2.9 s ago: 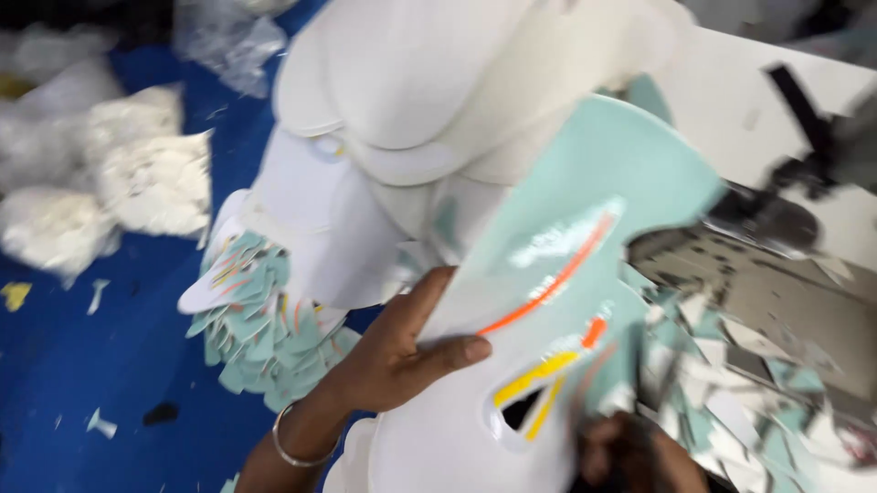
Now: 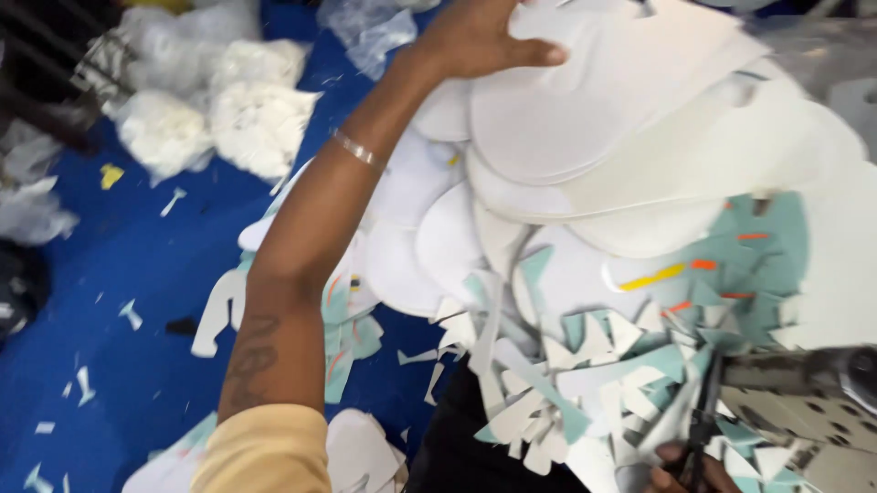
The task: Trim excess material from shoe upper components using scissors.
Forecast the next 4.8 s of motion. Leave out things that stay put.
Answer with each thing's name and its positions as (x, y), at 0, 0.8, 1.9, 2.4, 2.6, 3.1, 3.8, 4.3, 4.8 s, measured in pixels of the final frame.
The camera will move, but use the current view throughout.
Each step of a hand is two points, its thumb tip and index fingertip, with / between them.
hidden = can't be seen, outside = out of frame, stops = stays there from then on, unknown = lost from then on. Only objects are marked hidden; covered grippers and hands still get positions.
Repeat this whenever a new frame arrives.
black-handled scissors: (702, 422) (695, 409) hidden hidden hidden (588, 425) (591, 452) (624, 458) (614, 451)
white and mint shoe upper: (589, 85) (566, 18) (591, 303) (560, 307) (558, 306) (567, 315) (599, 332) (653, 345) (659, 344)
left hand: (553, 49)/(538, 7) (541, 25)/outside (538, 391)/(542, 369) (519, 404)/(521, 389) (523, 402)/(524, 388) (525, 386)/(525, 367) (518, 359)/(526, 330) (563, 353)/(557, 282) (573, 349)/(569, 269)
right hand: (710, 459)/(674, 451) (659, 438)/(659, 424) outside unknown

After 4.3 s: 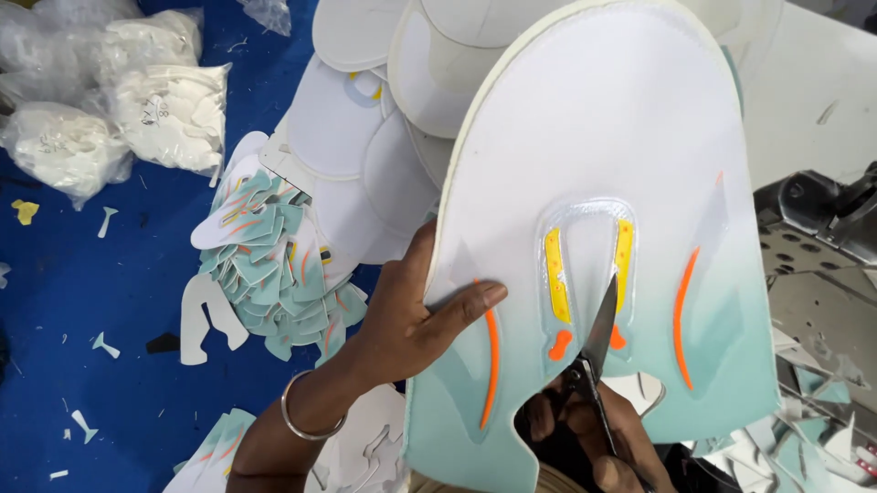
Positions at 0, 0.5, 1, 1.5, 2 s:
black-handled scissors: (586, 370) (581, 359) (580, 369) (588, 359) (588, 345)
white and mint shoe upper: (586, 253) (593, 250) (594, 258) (599, 262) (593, 275)
left hand: (495, 291)/(473, 216) (505, 284)/(483, 197) (507, 309)/(498, 235) (512, 314)/(502, 234) (510, 342)/(507, 271)
right hand: (607, 457)/(544, 390) (553, 427)/(550, 374) (537, 409)/(543, 389) (547, 400)/(544, 379) (553, 393)/(547, 358)

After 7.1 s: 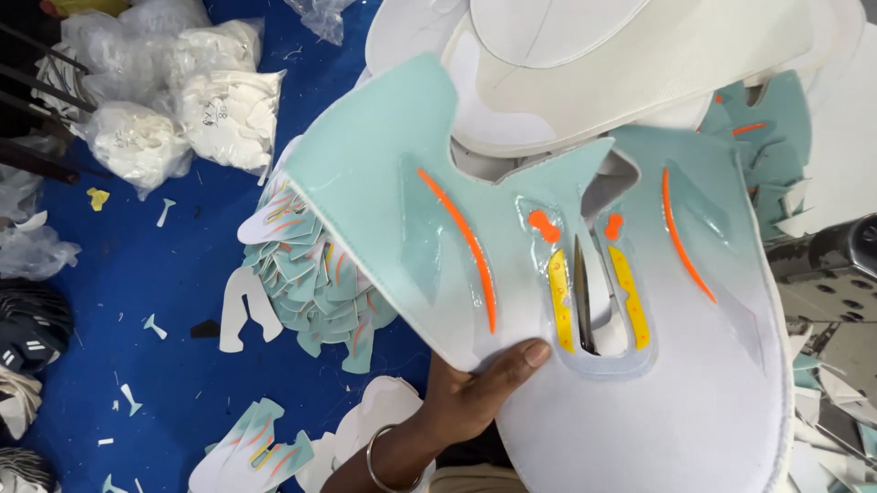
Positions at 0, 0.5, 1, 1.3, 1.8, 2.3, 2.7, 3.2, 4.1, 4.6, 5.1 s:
black-handled scissors: hidden hidden (571, 277) (627, 333) (725, 430) (690, 401) (678, 397) (673, 400) hidden hidden (702, 313)
white and mint shoe upper: (589, 294) (583, 304) (578, 306) (525, 299) (573, 342) (562, 339) (561, 346) (569, 344) (193, 210) (272, 206) (272, 206)
white and mint shoe upper: (555, 27) (555, 27) (555, 27) (555, 27) (555, 27) (555, 27) (555, 27) (555, 27) (555, 27) (555, 27) outside
left hand: (537, 357)/(536, 339) (537, 359)/(536, 342) (535, 349)/(533, 316) (473, 345)/(448, 288) (567, 376)/(579, 289) (576, 357)/(573, 285) (562, 355)/(561, 283) (556, 363)/(559, 290) (339, 274)/(340, 262) (325, 137)/(313, 130) outside

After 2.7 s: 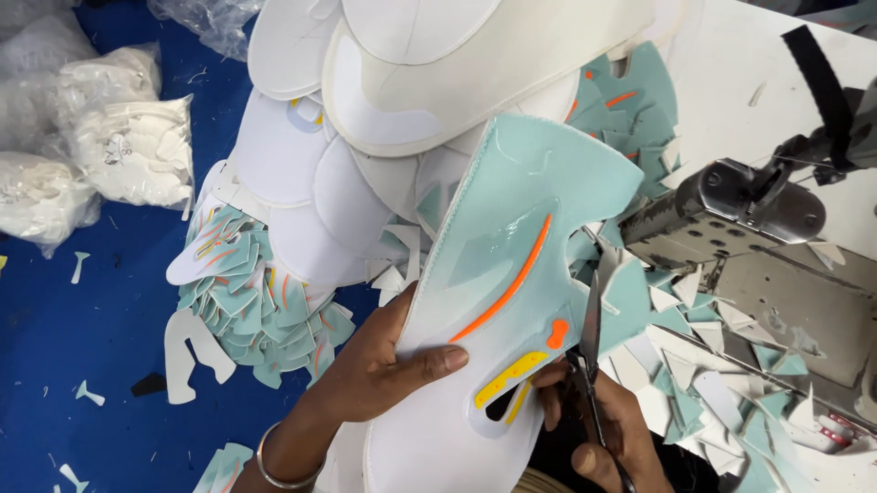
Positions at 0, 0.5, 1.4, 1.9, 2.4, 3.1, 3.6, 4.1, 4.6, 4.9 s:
black-handled scissors: (585, 367) (586, 369) hidden hidden (621, 275) (599, 268) hidden hidden (529, 323) (526, 332)
white and mint shoe upper: (493, 336) (498, 332) (99, 269) (194, 249) stops
white and mint shoe upper: (418, 27) (418, 27) (418, 27) (418, 27) outside (380, 184) (354, 167) (438, 243) (445, 249) (439, 262)
left hand: (462, 354)/(460, 282) (458, 364)/(459, 289) (270, 306)/(270, 293) (186, 179)/(173, 173) outside (263, 182)/(247, 165) (297, 239)/(306, 197) (438, 357)/(444, 333) (436, 358)/(444, 342) (436, 372)/(439, 352)
right hand: (583, 440)/(544, 376) (549, 408)/(571, 374) unknown

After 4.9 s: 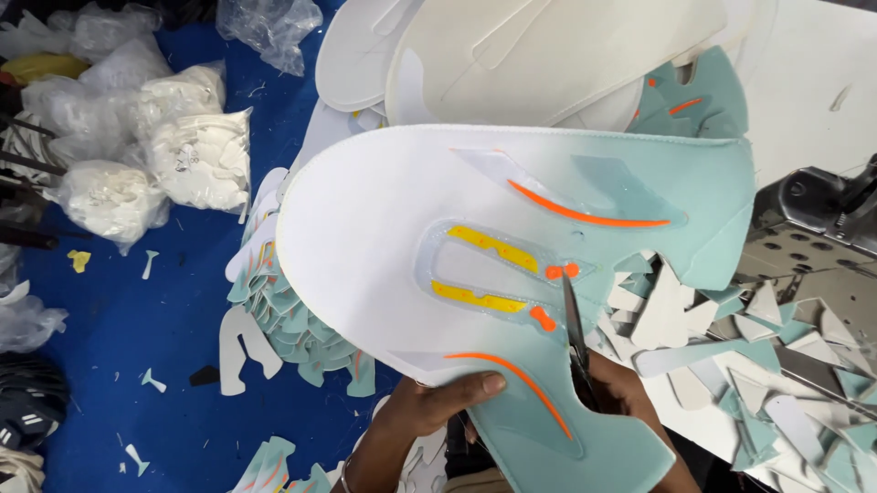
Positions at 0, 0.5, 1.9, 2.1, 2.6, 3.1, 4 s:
black-handled scissors: (578, 349) (578, 378) (581, 393) (580, 389) (558, 352) (612, 384) (586, 341)
white and mint shoe upper: (493, 274) (534, 257) (567, 278) (565, 278) (543, 257) (606, 279) (584, 272)
left hand: (491, 385)/(492, 365) (452, 315)/(428, 259) (473, 339)/(452, 271) (478, 351)/(467, 291) (461, 305)/(449, 250) (495, 358)/(490, 295) (494, 351)/(488, 300)
right hand: (566, 407)/(555, 368) (553, 444)/(555, 403) (556, 459)/(551, 424) (568, 458)/(562, 446) (526, 441)/(526, 432) (556, 430)/(568, 375) (553, 407)/(544, 362)

